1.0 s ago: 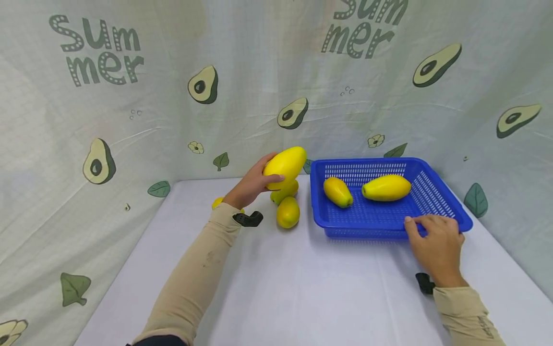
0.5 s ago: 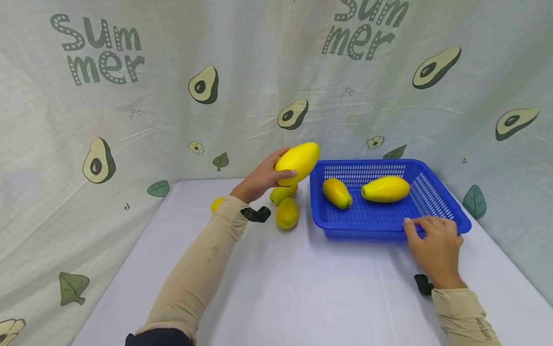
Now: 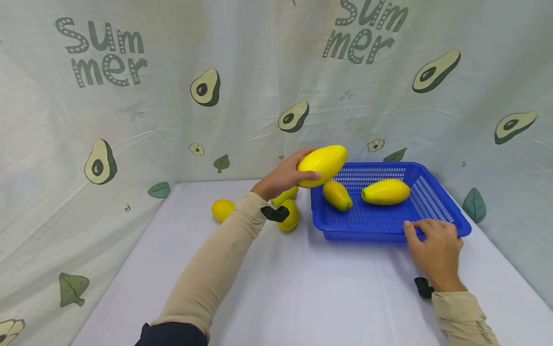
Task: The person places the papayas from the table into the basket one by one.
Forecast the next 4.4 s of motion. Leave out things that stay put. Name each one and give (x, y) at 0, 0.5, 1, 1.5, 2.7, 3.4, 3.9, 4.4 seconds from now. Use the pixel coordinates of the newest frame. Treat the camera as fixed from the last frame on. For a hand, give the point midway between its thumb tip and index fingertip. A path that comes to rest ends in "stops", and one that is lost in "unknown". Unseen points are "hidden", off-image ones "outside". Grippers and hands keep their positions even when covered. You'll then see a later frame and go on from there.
large yellow papaya: (322, 165) (343, 170) (358, 173) (382, 172) (398, 181) (399, 216) stops
left hand: (321, 160) (343, 164) (357, 168) (384, 167) (403, 178) (403, 163) (339, 160) (312, 163)

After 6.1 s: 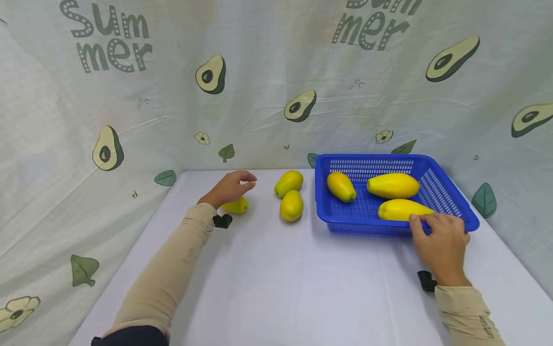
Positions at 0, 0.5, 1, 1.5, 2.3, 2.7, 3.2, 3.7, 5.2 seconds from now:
small yellow-green papaya: (233, 203) (233, 203) (233, 202) (234, 202) (235, 201) (234, 199) (237, 198) (241, 195) (278, 189)
left hand: (256, 184) (240, 189) (238, 199) (238, 202) (236, 202) (236, 199) (238, 198) (243, 196) (284, 186)

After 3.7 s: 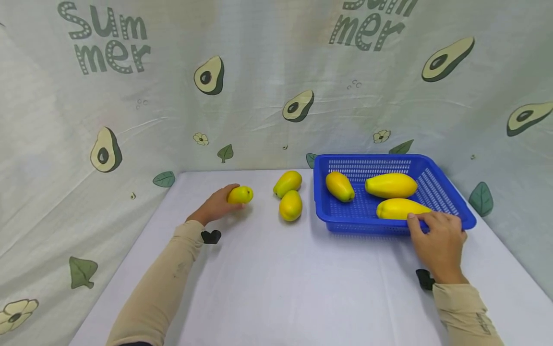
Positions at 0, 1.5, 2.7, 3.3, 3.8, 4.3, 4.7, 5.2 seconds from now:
small yellow-green papaya: (239, 195) (277, 188) (315, 163) (339, 171) (351, 172) (339, 202) stops
left hand: (241, 196) (282, 186) (322, 160) (345, 170) (357, 171) (360, 163) (331, 163) (305, 170)

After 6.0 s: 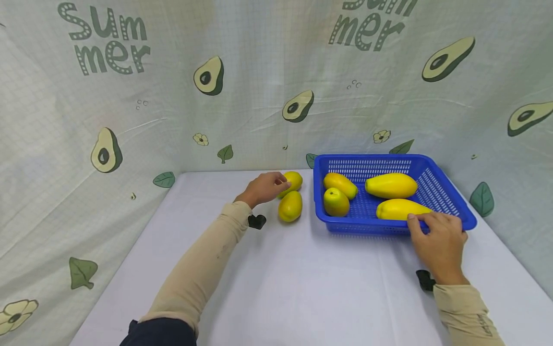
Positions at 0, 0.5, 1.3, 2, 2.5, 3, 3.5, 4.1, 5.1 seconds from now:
small yellow papaya: (290, 207) (290, 207) (292, 207) (295, 208) (294, 208) (293, 208) (292, 208) (292, 193) (303, 180)
left hand: (290, 184) (294, 197) (299, 203) (300, 205) (299, 205) (299, 207) (298, 206) (296, 189) (308, 174)

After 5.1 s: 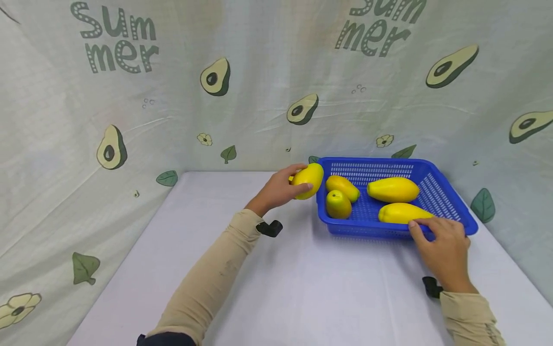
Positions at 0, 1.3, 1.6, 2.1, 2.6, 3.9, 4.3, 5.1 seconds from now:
small yellow papaya: (308, 182) (355, 173) (361, 174) (372, 208) stops
left hand: (312, 176) (363, 166) (369, 171) (353, 169) (310, 169) (292, 183) (295, 185) (298, 187)

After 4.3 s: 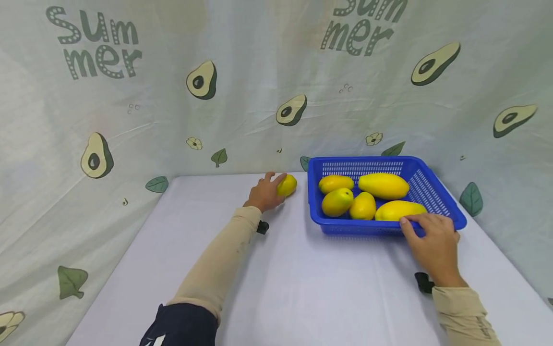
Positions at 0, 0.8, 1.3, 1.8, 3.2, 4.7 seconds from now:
small yellow-green papaya: (283, 186) (284, 185) (282, 188) (279, 185) (275, 174) (273, 180)
left hand: (286, 186) (290, 188) (286, 190) (283, 186) (278, 173) (278, 176)

